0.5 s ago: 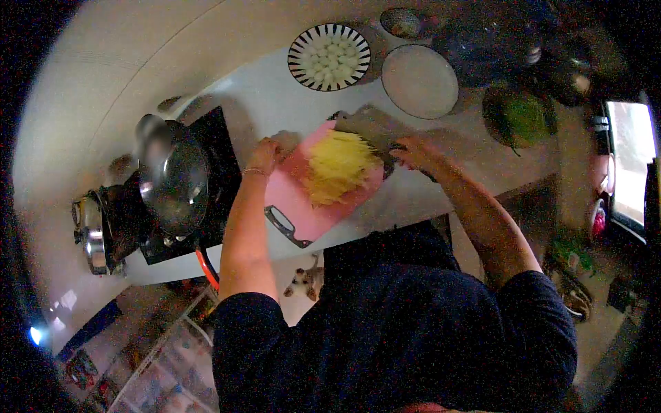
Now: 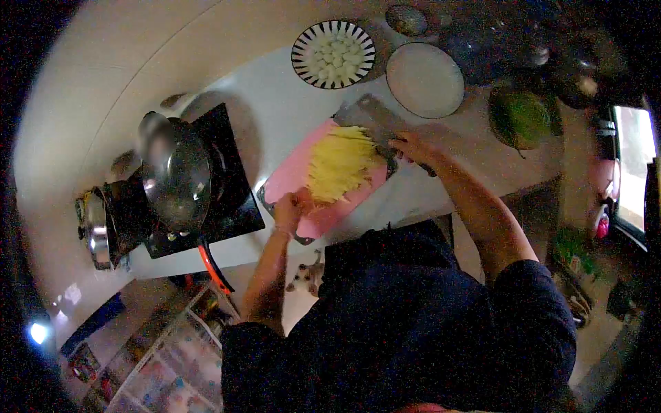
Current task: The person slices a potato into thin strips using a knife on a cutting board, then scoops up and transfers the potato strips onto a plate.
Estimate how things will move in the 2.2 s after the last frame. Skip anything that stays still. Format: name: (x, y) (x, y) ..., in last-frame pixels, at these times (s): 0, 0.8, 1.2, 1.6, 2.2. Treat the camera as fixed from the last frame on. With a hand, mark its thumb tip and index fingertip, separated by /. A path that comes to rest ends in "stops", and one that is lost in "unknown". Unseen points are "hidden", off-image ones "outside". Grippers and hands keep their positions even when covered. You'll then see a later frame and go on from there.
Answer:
cleaver with dark handle: (380, 126) (378, 158) (384, 161) (443, 112) (453, 78)
pile of yellow potato strips: (340, 163) (335, 168) (341, 162) (420, 69) (424, 81)
left hand: (301, 202)/(295, 200) (373, 147)/(355, 129) (377, 147)/(365, 131) (441, 84)/(434, 66) (427, 84)/(431, 72)
right hand: (388, 143)/(390, 140) (379, 165)/(380, 167) (385, 171)/(391, 177) (442, 104)/(439, 115) (463, 103)/(465, 110)

